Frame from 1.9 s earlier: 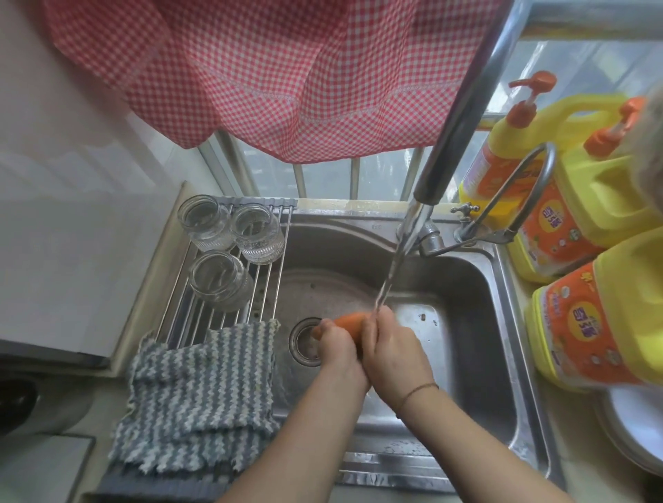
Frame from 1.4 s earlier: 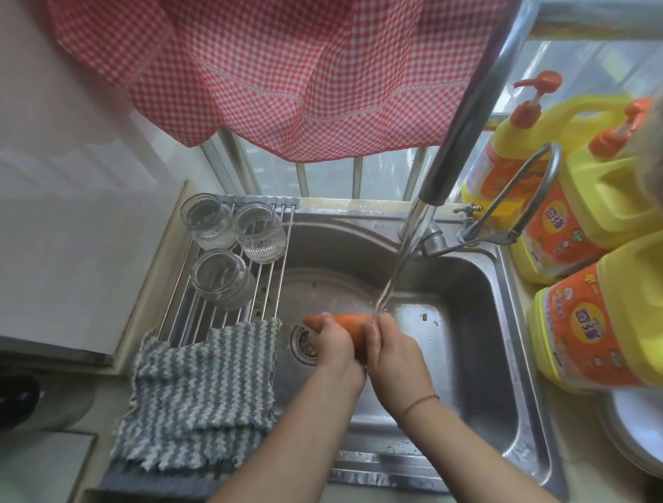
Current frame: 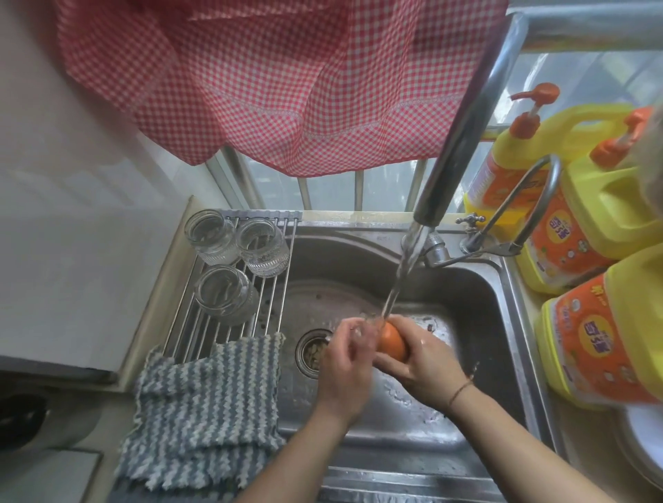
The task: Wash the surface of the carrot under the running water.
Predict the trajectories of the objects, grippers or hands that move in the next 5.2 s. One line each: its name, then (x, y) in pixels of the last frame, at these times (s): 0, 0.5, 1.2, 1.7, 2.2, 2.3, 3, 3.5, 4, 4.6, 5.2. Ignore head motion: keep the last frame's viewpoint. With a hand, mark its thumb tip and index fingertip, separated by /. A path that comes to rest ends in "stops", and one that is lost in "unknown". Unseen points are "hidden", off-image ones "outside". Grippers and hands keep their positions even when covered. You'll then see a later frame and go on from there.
clean orange carrot: (397, 345) (416, 356) (416, 368) (419, 369) (415, 371) (415, 369) (396, 364) (382, 363) (388, 366) (399, 354) (407, 358)
left hand: (371, 325)/(379, 331) (380, 316)/(375, 339) (372, 335)/(362, 354) (366, 332)/(366, 356) (368, 331)/(366, 354) (373, 336)/(363, 358) (367, 353)/(368, 368) (373, 341)/(361, 324) (381, 343)/(375, 332) (388, 334)/(386, 317) (369, 326)/(358, 347)
right hand: (365, 356)/(372, 325) (366, 351)/(384, 334) (357, 365)/(381, 348) (366, 372)/(390, 343) (359, 372)/(380, 340) (357, 369)/(378, 339) (363, 369)/(372, 353) (489, 262)/(500, 253) (506, 234)/(488, 238) (387, 384)/(383, 329) (395, 369)/(391, 325)

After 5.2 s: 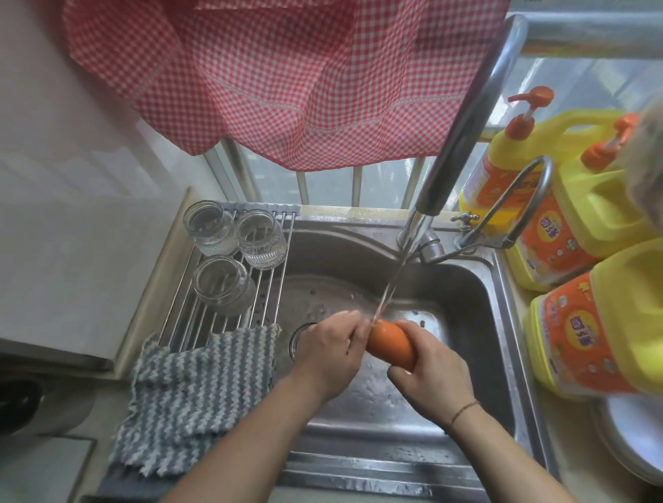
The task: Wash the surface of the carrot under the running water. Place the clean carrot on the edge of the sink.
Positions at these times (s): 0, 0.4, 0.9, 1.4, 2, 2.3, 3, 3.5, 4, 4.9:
clean orange carrot: (401, 349) (399, 349) (380, 354) (431, 386) (422, 377) (430, 386) outside (595, 502) (594, 473) (594, 473)
left hand: (365, 318)/(354, 339) (351, 307)/(358, 333) (352, 309)/(376, 327) (374, 341)/(367, 325) (397, 344)/(402, 347) (416, 384)/(401, 359) (569, 496)/(565, 443) (581, 496)/(552, 422) (334, 499)/outside outside
right hand: (389, 361)/(386, 318) (388, 360)/(381, 316) (367, 373)/(376, 330) (419, 394)/(429, 365) (455, 417)/(452, 385) (466, 431)/(473, 395) outside outside (412, 493)/(403, 475) outside

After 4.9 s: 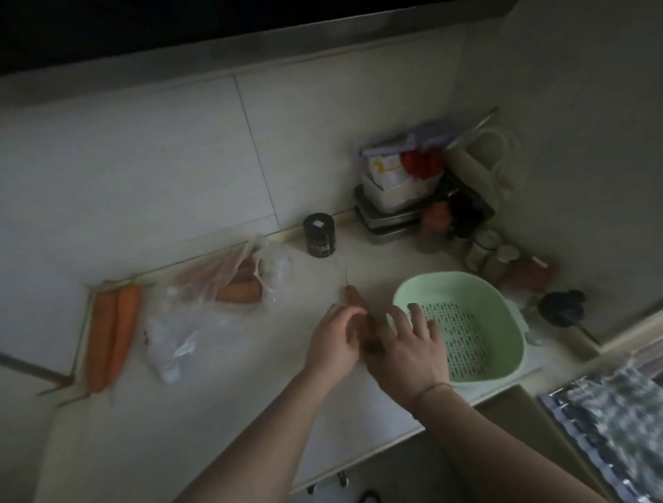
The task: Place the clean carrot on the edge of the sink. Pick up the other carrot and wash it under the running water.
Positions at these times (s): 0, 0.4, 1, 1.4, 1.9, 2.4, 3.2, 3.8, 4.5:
carrot with dirty top and thin root: (360, 316) (365, 328) (372, 326) (632, 414) outside outside outside outside outside
left hand: (352, 330)/(364, 311) (347, 329)/(369, 305) (362, 329)/(364, 310) (611, 422)/(610, 379) outside outside outside outside outside
right hand: (371, 358)/(385, 336) (360, 355)/(375, 309) (391, 363)/(405, 335) outside outside outside outside outside outside

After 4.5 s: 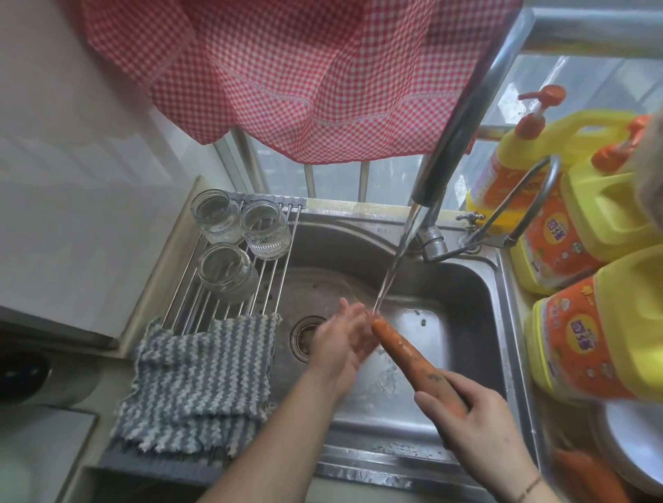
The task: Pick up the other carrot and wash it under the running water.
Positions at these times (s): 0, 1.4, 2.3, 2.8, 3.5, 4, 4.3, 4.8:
carrot with dirty top and thin root: (416, 369) (430, 387) (427, 377) (416, 388) (405, 372) (401, 356) (398, 360) (396, 355)
left hand: (352, 301)/(368, 309) (308, 304)/(319, 305) (386, 317)/(394, 319) (360, 331)/(375, 328) (323, 303)/(331, 297) (367, 300)/(376, 315) (362, 310)/(379, 325) (361, 297)/(377, 314)
right hand: (416, 400)/(417, 372) (419, 419)/(425, 383) (430, 410)/(442, 377) (419, 424)/(428, 388) (406, 402)/(415, 370) (400, 359)/(417, 386) (401, 376)/(416, 385) (379, 366)/(391, 384)

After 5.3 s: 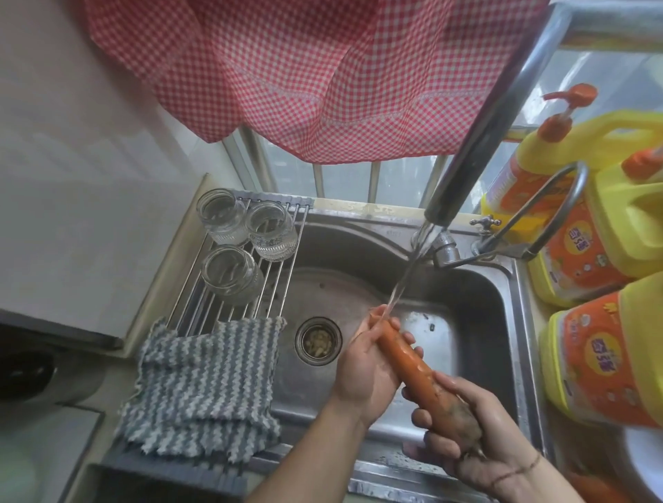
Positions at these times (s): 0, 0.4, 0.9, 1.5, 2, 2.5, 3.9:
carrot with dirty top and thin root: (424, 383) (415, 387) (418, 391) (422, 388) (416, 394) (411, 397) (396, 371)
left hand: (392, 323)/(392, 310) (378, 327)/(379, 327) (385, 333)/(388, 332) (396, 330)/(395, 325) (359, 314)/(389, 331) (373, 321)/(388, 330) (364, 303)/(379, 310)
right hand: (429, 374)/(402, 398) (413, 390)/(394, 402) (423, 391)/(400, 407) (426, 390)/(404, 404) (421, 400)/(399, 418) (413, 395)/(388, 408) (382, 380)/(389, 400)

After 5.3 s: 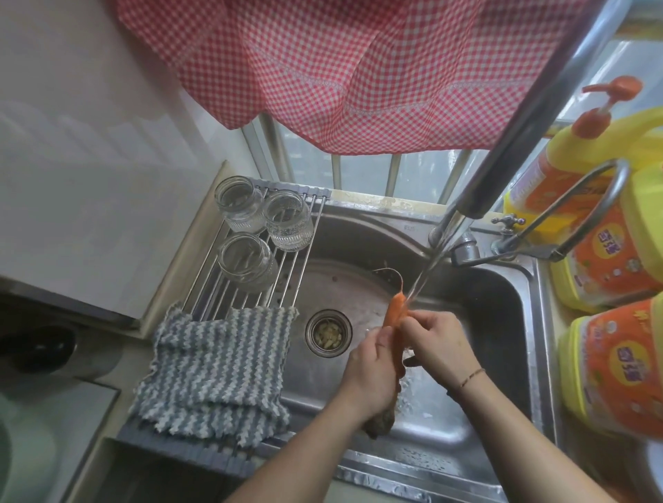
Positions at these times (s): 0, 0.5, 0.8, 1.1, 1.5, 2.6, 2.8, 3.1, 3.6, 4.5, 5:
carrot with dirty top and thin root: (393, 356) (388, 358) (386, 360) (382, 363) (384, 362) (377, 359) (381, 355) (389, 354) (390, 366) (399, 371) (381, 352)
left hand: (387, 320)/(401, 343) (385, 325)/(397, 348) (383, 326)/(396, 347) (376, 328)/(394, 350) (380, 327)/(394, 352) (375, 318)/(398, 346) (375, 313)/(405, 345) (384, 316)/(411, 333) (378, 334)/(404, 339) (385, 328)/(415, 347) (363, 320)/(401, 321)
right hand: (400, 321)/(393, 342) (398, 330)/(389, 347) (398, 330)/(390, 348) (394, 329)/(380, 336) (392, 331)/(382, 340) (392, 306)/(382, 317) (383, 329)/(378, 307) (383, 328)/(376, 304) (375, 338)/(369, 325) (379, 304)/(376, 333) (382, 332)/(371, 315)

